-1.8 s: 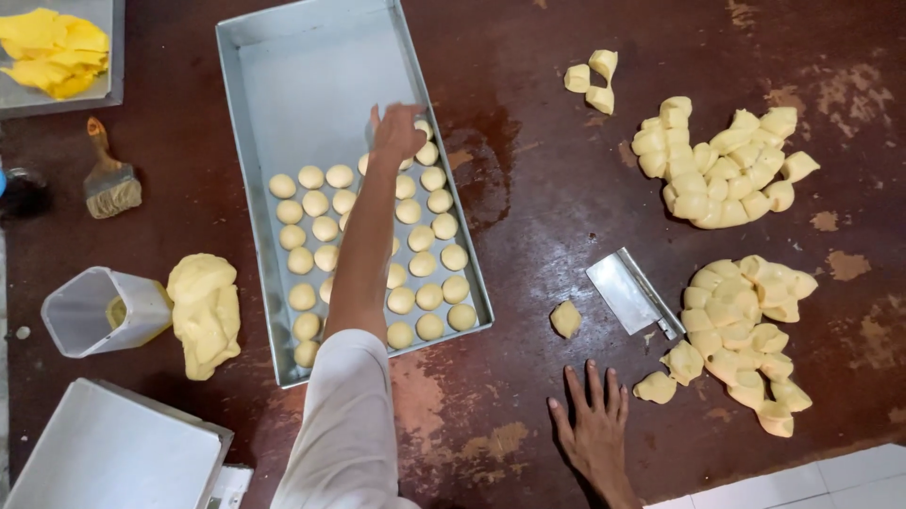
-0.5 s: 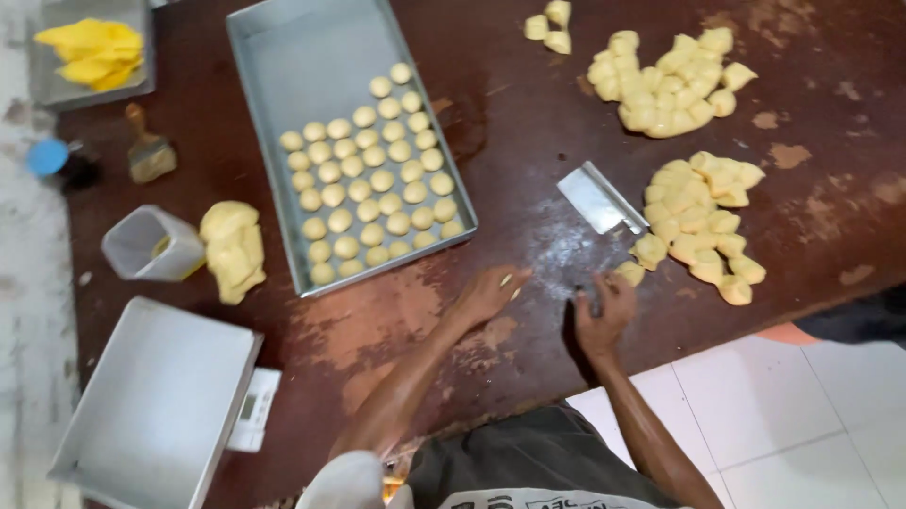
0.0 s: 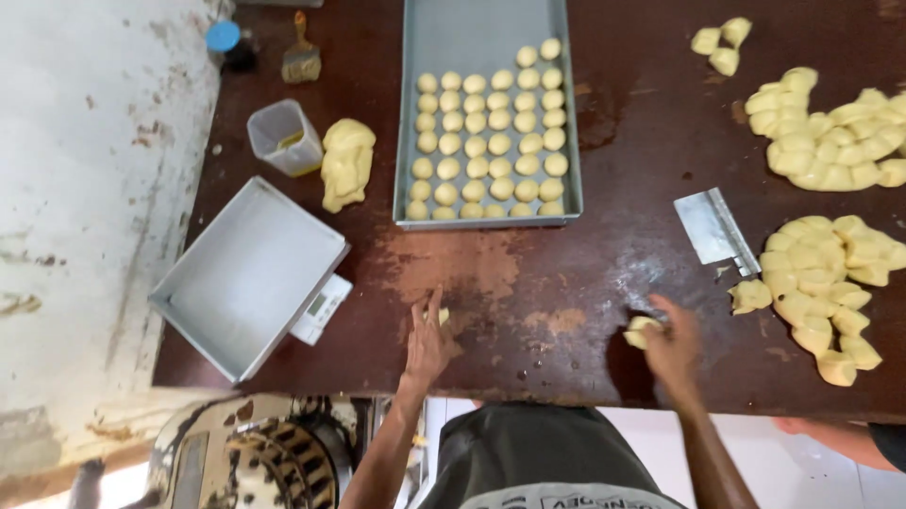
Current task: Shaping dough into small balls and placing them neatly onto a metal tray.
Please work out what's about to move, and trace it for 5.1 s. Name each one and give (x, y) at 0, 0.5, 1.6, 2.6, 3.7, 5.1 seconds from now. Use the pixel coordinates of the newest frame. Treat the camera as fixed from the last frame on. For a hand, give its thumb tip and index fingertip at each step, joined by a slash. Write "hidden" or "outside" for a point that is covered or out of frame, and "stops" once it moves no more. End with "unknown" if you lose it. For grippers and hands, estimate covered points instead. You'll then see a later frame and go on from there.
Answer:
long metal baking tray: (488, 99) (488, 99) (557, 142) (619, 156) (569, 95) (508, 99)
small yellow dough piece: (440, 317) (427, 315) (433, 294) stops
small yellow dough piece: (641, 332) (611, 285) stops
left hand: (448, 327)/(443, 292) (462, 328)/(426, 289) (407, 295)/(375, 261) (524, 203)/(507, 187) (397, 201)/(393, 215) (446, 257)/(435, 260)
right hand: (641, 328)/(652, 299) (512, 264)/(523, 249) (615, 275)/(616, 272) (799, 238)/(821, 195) (717, 50)/(722, 31) (546, 184)/(587, 160)

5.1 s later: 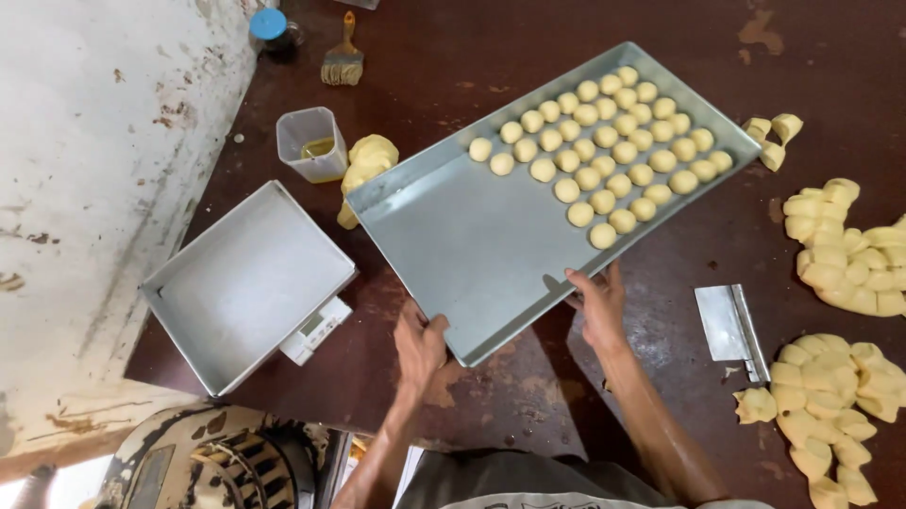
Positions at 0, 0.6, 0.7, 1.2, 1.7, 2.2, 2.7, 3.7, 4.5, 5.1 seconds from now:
long metal baking tray: (552, 198) (529, 129) (530, 124) (535, 107) (524, 193) stops
small yellow dough piece: (425, 344) (425, 344) (425, 344) (425, 344) (425, 344) (450, 348) (463, 357) hidden (445, 370) (462, 347)
small yellow dough piece: (609, 366) (609, 366) (609, 366) (609, 366) (609, 366) (624, 390) (615, 410) hidden hidden (582, 388)
left hand: (448, 322)/(435, 321) (560, 292)/(546, 303) (564, 289)/(549, 300) (567, 286)/(556, 295) (501, 328)/(496, 321) (470, 356)/(464, 324) (494, 353)/(470, 352) (500, 445)/(512, 423) (453, 371)/(456, 362) (485, 361)/(484, 346)
right hand: (568, 266)/(615, 248) (611, 198)/(626, 172) (612, 196)/(624, 168) (607, 190)/(619, 161) (665, 273)/(680, 260) (617, 394)/(619, 376) (589, 393)/(606, 403) (573, 419)/(581, 397) (584, 413)/(581, 399) (565, 371)/(573, 362)

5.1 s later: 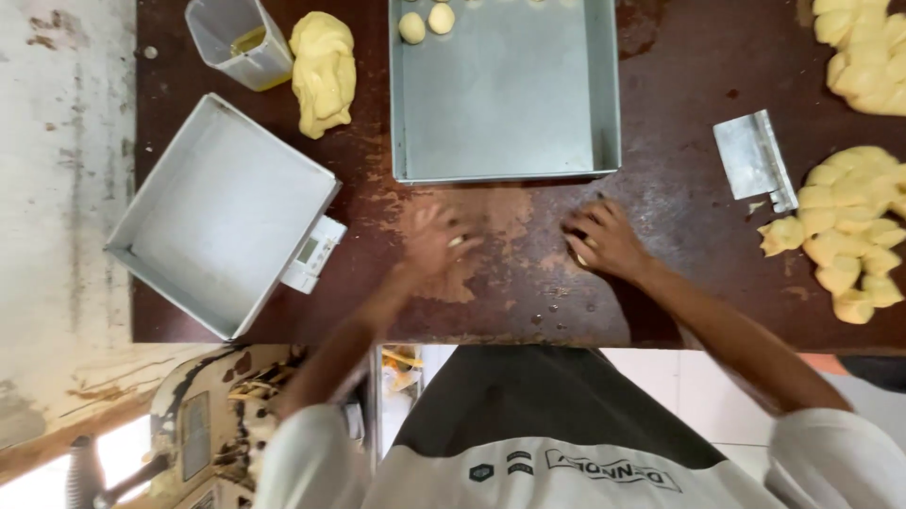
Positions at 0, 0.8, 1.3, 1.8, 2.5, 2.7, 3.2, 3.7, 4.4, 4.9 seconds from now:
small yellow dough piece: (454, 242) (427, 282) (424, 263) (435, 266) (434, 261) (433, 260) (426, 278) (533, 144) (539, 163) (536, 167)
small yellow dough piece: (583, 254) hidden hidden (593, 259) (599, 258) (601, 258) (605, 258) (591, 217) (574, 165) (574, 165)
left hand: (481, 251)/(477, 236) (451, 286)/(450, 279) (443, 259)/(441, 248) (454, 266)/(451, 254) (496, 275)/(494, 262) (452, 255)/(447, 249) (439, 281)/(434, 267) (541, 153)/(541, 135) (572, 152)/(565, 117) (513, 219)/(512, 196)
right hand: (563, 242)/(570, 231) (563, 270)/(563, 260) (569, 255)/(570, 250) (579, 249)/(582, 241) (537, 250)/(542, 239) (584, 244)/(587, 241) (597, 262)/(605, 242) (566, 166)/(568, 163) (759, 211)/(785, 183) (817, 294)/(851, 272)

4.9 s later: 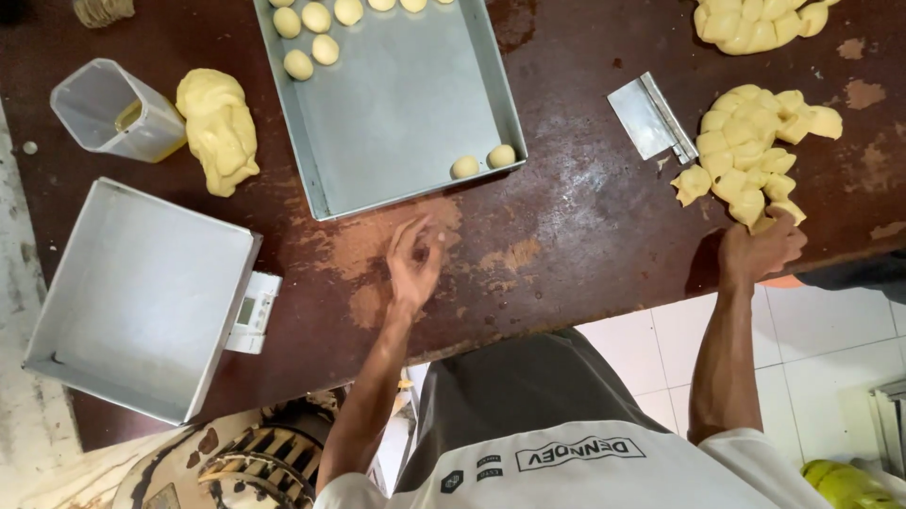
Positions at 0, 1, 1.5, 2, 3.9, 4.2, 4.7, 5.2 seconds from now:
small yellow dough piece: (786, 213) (418, 260) (374, 282) (400, 322) hidden hidden hidden hidden
small yellow dough piece: (762, 225) (507, 289) (559, 225) (534, 260) hidden hidden hidden hidden
left hand: (441, 238)/(434, 216) (419, 267)/(414, 256) (389, 288)/(389, 288) (420, 328)/(396, 325) (424, 320)/(426, 311) (468, 291)/(460, 269) (461, 291)/(457, 280) (453, 309)/(448, 290)
right hand: (746, 233)/(770, 206) (493, 310)/(491, 264) (547, 245)/(544, 230) (530, 276)/(532, 255) (492, 272)/(488, 269) (465, 255)/(477, 244) (468, 259)/(477, 247) (477, 266)/(476, 255)

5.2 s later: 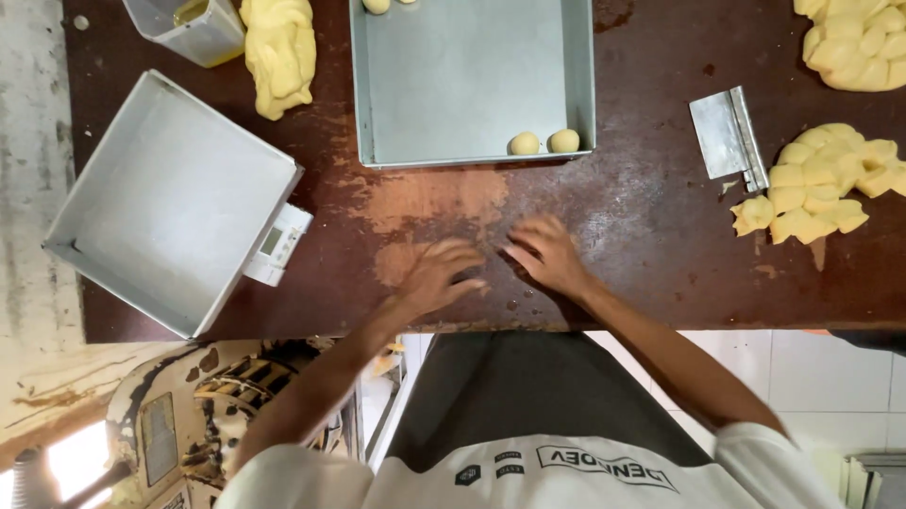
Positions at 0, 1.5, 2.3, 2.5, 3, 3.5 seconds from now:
small yellow dough piece: hidden hidden (787, 216) (779, 219) (562, 297) (435, 246)
small yellow dough piece: (752, 215) (752, 215) (752, 215) (752, 215) (583, 264) (624, 212)
left hand: (481, 280)/(479, 260) (462, 164)/(457, 156) (500, 201)/(496, 185) (516, 242)/(513, 224) (577, 300)/(577, 256) (451, 244)/(449, 233)
right hand: (513, 243)/(515, 230) (492, 143)/(484, 130) (761, 210)/(805, 206) (759, 229)/(781, 219) (581, 281)/(591, 278) (617, 224)/(635, 201)

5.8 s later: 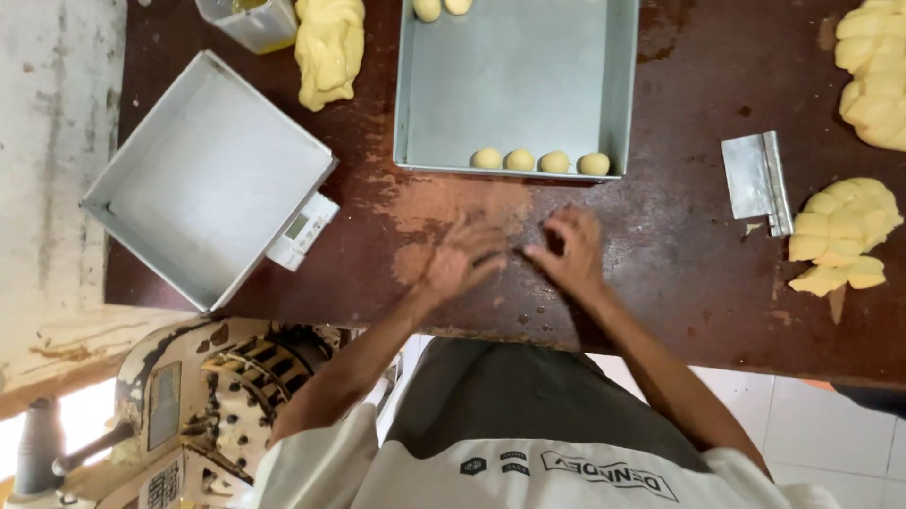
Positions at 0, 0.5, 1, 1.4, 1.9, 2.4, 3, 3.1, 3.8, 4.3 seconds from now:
small yellow dough piece: hidden hidden (462, 261) (446, 188) (432, 169) (418, 149) stops
small yellow dough piece: hidden hidden (578, 251) (594, 262) (602, 269) (482, 131) (453, 152) stops
yellow dough lump: (835, 276) (835, 276) (835, 276) (835, 276) (835, 276) (835, 276) (835, 276) (835, 276) (825, 261) (555, 264)
left hand: (485, 240)/(485, 228) (492, 279)/(493, 256) (498, 285)/(493, 254) (464, 197)/(462, 173) (433, 166)/(425, 156) (423, 142)/(420, 111) (422, 216)/(403, 204) (424, 218)/(405, 206) (425, 228)/(401, 214) (554, 284)/(560, 258)
right hand: (532, 252)/(550, 232) (542, 243)/(552, 228) (553, 257)/(557, 240) (577, 270)/(579, 254) (585, 270)/(587, 257) (481, 142)/(475, 116) (464, 164)/(464, 131) (534, 182)/(534, 156) (830, 263)/(852, 248) (575, 260)/(583, 257)

